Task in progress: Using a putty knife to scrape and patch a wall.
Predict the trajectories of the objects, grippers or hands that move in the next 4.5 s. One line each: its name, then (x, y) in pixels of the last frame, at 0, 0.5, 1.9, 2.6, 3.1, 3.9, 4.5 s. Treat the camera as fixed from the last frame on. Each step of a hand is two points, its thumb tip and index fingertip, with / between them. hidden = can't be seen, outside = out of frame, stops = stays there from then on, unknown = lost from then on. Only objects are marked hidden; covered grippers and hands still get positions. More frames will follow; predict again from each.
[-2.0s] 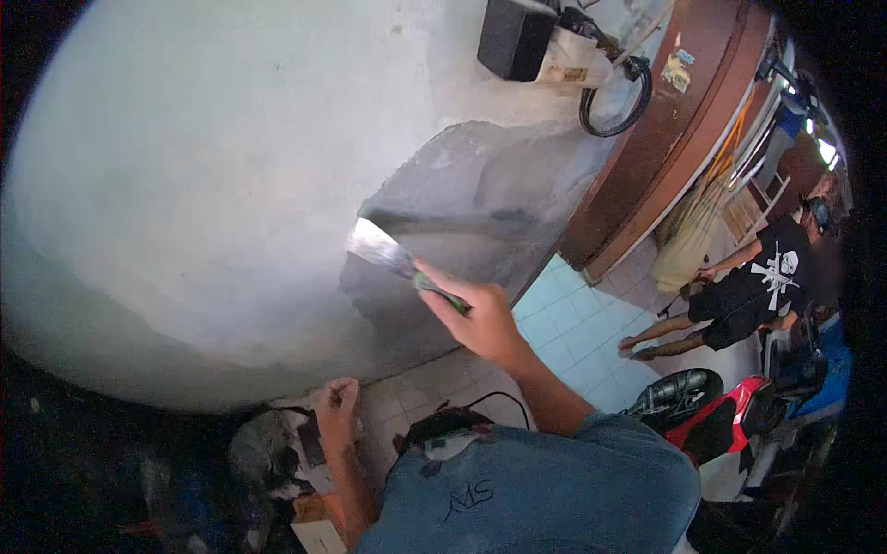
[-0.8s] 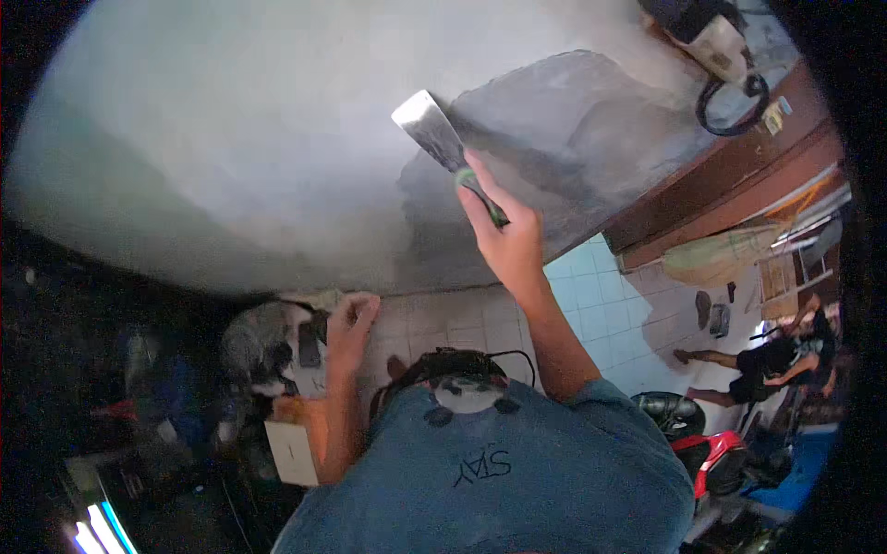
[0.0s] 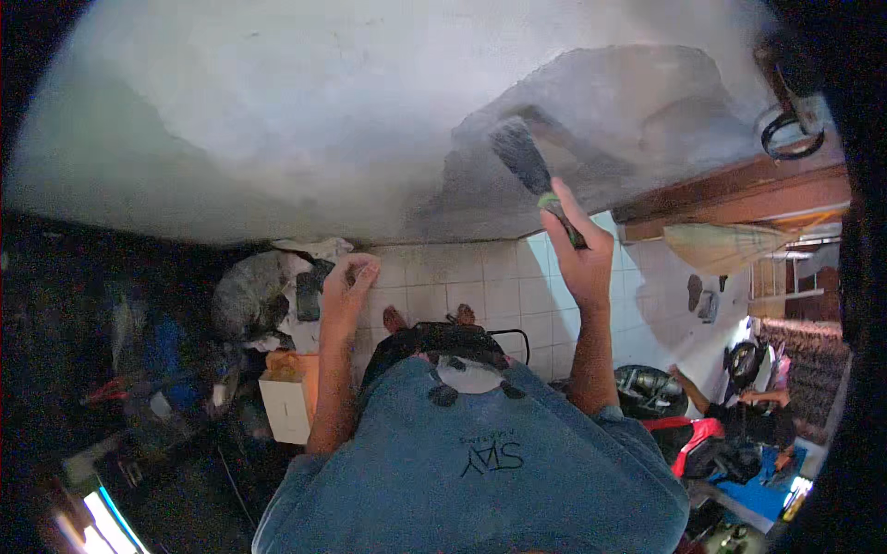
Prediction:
putty knife with green and black handle: (541, 190) (573, 249) (634, 217) (569, 151) (603, 198) (589, 210) (593, 203)
small folded piece of sandpaper: (351, 276) (323, 270) (310, 113) (306, 132) (314, 127) (320, 123) (317, 120)
left hand: (373, 266)/(372, 266) (321, 247)/(334, 248) (338, 176)/(365, 145) (317, 173)/(338, 147) (321, 164)/(354, 138) stops
right hand: (549, 218)/(558, 185) (565, 282)/(579, 273) (683, 294)/(659, 290) (645, 240)/(624, 240) (655, 263)/(630, 258) (636, 266)/(611, 259) (642, 275)/(620, 265)

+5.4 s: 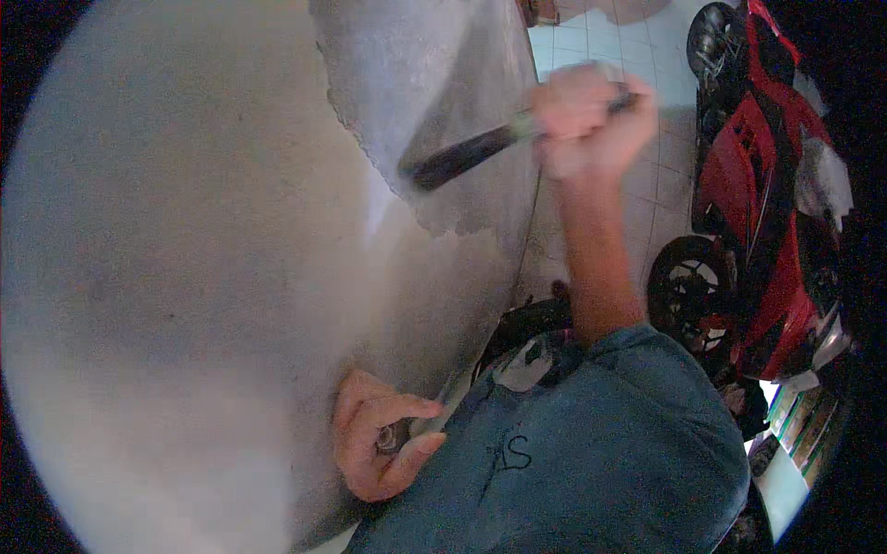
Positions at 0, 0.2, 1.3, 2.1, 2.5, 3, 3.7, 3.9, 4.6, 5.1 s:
putty knife with green and black handle: (513, 133) (522, 122) (499, 134) (439, 173) (500, 128) (481, 156) (483, 158) (492, 139) (503, 144) (528, 143)
small folded piece of sandpaper: (396, 435) (388, 434) (363, 430) (349, 427) (357, 426) (356, 429) (368, 423) (353, 423) (361, 416) (379, 408)
left hand: (444, 436)/(422, 403) (440, 437)/(418, 401) (415, 440)/(390, 399) (403, 435)/(379, 394) (406, 436)/(382, 396) (407, 440)/(383, 399) (418, 432)/(396, 392) (402, 436)/(379, 393) (407, 428)/(385, 388) (421, 419)/(400, 385)
right hand: (627, 71)/(610, 103) (624, 67)/(611, 99) (591, 75)/(577, 107) (543, 79)/(536, 113) (576, 73)/(565, 105) (591, 87)/(581, 120) (574, 96)/(560, 128) (578, 81)/(565, 113) (599, 89)/(581, 124) (607, 97)/(591, 129)

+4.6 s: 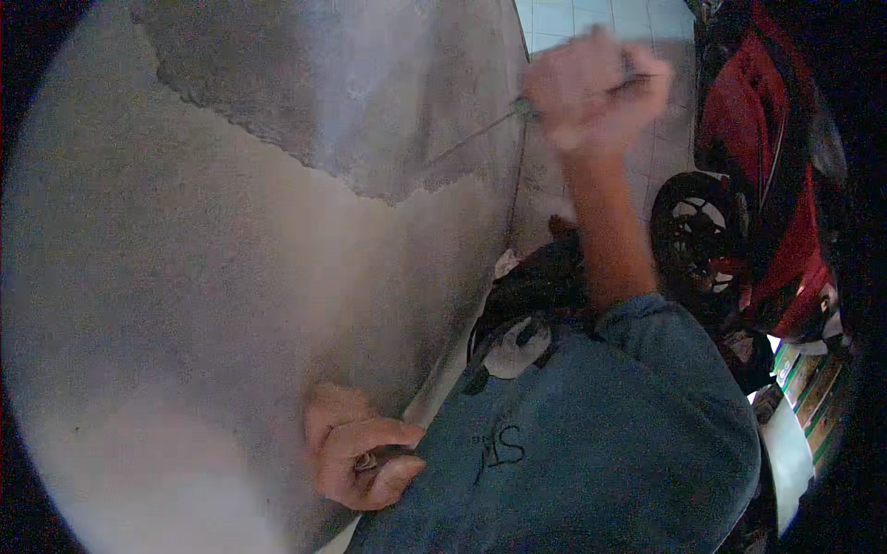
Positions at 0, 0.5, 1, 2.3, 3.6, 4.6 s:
putty knife with green and black handle: (513, 111) (543, 107) (527, 119) (512, 144) (535, 157) (507, 159)
small folded piece of sandpaper: (383, 457) (400, 445) (398, 452) (412, 454) (438, 432) (415, 417)
left hand: (431, 460)/(403, 426) (444, 450)/(418, 417) (443, 456)/(417, 423) (457, 457)/(435, 424) (474, 435)/(454, 405) (446, 422)/(431, 392)
right hand: (635, 48)/(611, 88) (641, 56)/(621, 93) (628, 54)/(613, 96) (627, 77)/(608, 112) (622, 104)/(608, 136) (582, 91)/(570, 127)

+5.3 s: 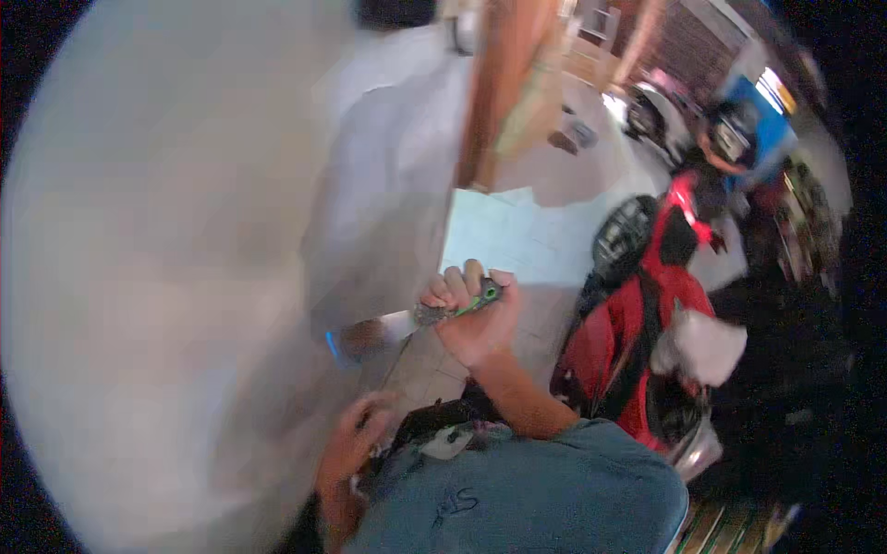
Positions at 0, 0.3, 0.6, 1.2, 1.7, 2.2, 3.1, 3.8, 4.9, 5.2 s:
putty knife with green and black handle: (420, 317) (437, 323) (437, 326) (381, 246) (375, 233) (416, 247) (423, 309) (417, 317) (419, 356) (408, 337)
small folded piece of sandpaper: (364, 418) (427, 356) (431, 349) hidden hidden hidden (427, 344) (418, 365) (413, 366) hidden
left hand: (385, 417)/(388, 403) (429, 328)/(438, 331) (435, 324)/(431, 325) (365, 438)/(363, 429) (349, 439)/(350, 433) (370, 388)/(363, 390) (436, 324)/(423, 339) (428, 346)/(417, 340) (438, 344)/(417, 347) (380, 381)/(381, 383)
right hand: (496, 269)/(480, 295) (491, 274)/(483, 299) (482, 308)/(454, 302) (398, 255)/(388, 259) (391, 237)/(383, 245) (428, 252)/(422, 256) (450, 334)/(430, 329) (435, 337)/(428, 340) (447, 364)/(436, 365) (421, 338)/(431, 351)

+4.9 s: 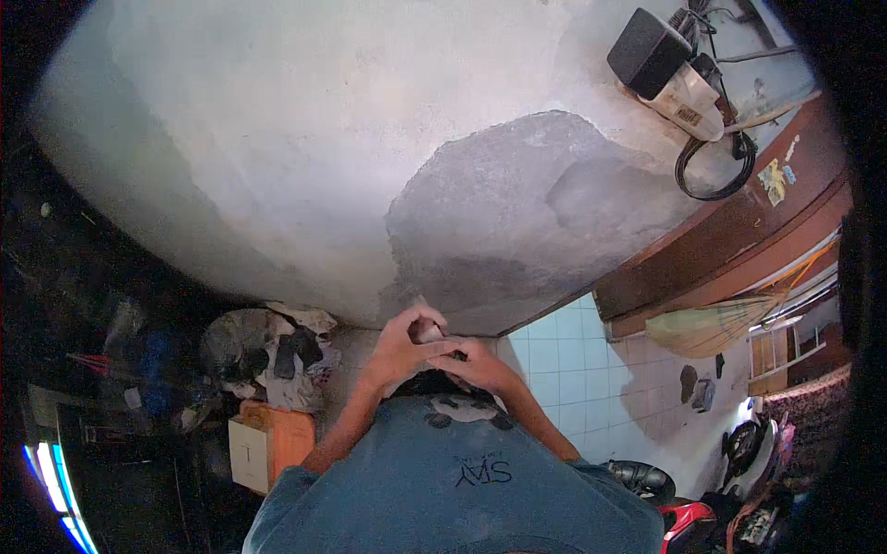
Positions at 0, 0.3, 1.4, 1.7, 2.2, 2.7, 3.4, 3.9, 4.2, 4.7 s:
putty knife with green and black handle: (431, 331) (443, 315) (372, 335) (376, 330) (380, 328) (342, 313) (297, 323) (273, 331) (280, 329) (292, 327)
small folded piece of sandpaper: (419, 330) hidden hidden (404, 334) (409, 334) hidden hidden hidden hidden (528, 192)
left hand: (449, 342)/(438, 326) (393, 309)/(392, 313) (369, 322)/(384, 330) (388, 319)/(394, 323) (404, 330)/(382, 334) (372, 316)/(363, 315) (314, 321)/(304, 325) (295, 324)/(288, 334) (298, 326)/(287, 337) (319, 327)/(294, 318)
right hand: (434, 359)/(430, 352) (448, 326)/(441, 342) (499, 302)/(504, 300) (409, 341)/(411, 332) (410, 341)/(407, 338) (501, 272)/(502, 258) (557, 154)/(583, 137) (446, 183)/(453, 161) (539, 193)/(553, 175) (582, 208)/(603, 199)

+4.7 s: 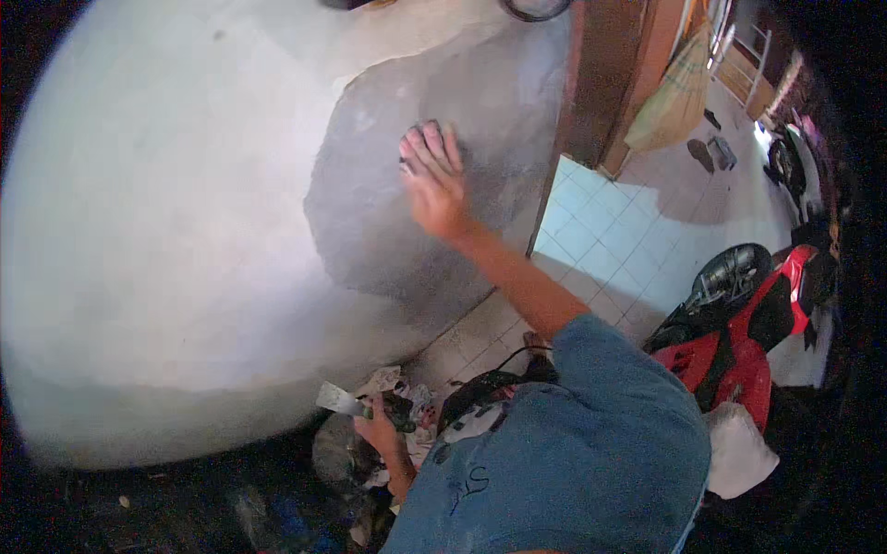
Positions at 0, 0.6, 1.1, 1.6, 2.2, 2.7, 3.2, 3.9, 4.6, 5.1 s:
putty knife with green and black handle: (363, 410) (383, 380) (378, 398) (357, 400) (357, 427) (354, 434) (344, 437) (347, 434) (338, 452) (340, 449)
small folded piece of sandpaper: (427, 148) (466, 135) (493, 127) hidden hidden hidden hidden hidden hidden hidden
left hand: (382, 393)/(359, 401) (391, 366)/(376, 368) (387, 377)/(376, 382) (367, 390)/(363, 396) (363, 416)/(357, 419) (358, 420)/(359, 427) (355, 422)/(350, 424) (358, 421)/(355, 428) (349, 441)/(346, 443) (347, 445)/(345, 448)
right hand: (482, 117)/(492, 91) (539, 64)/(551, 47) (505, 122)/(520, 106) (420, 170)/(408, 156) (374, 226)/(362, 213) (376, 241)/(356, 237) (502, 156)/(516, 142) (447, 180)/(464, 155) (483, 189)/(488, 177) (481, 203)/(485, 189)

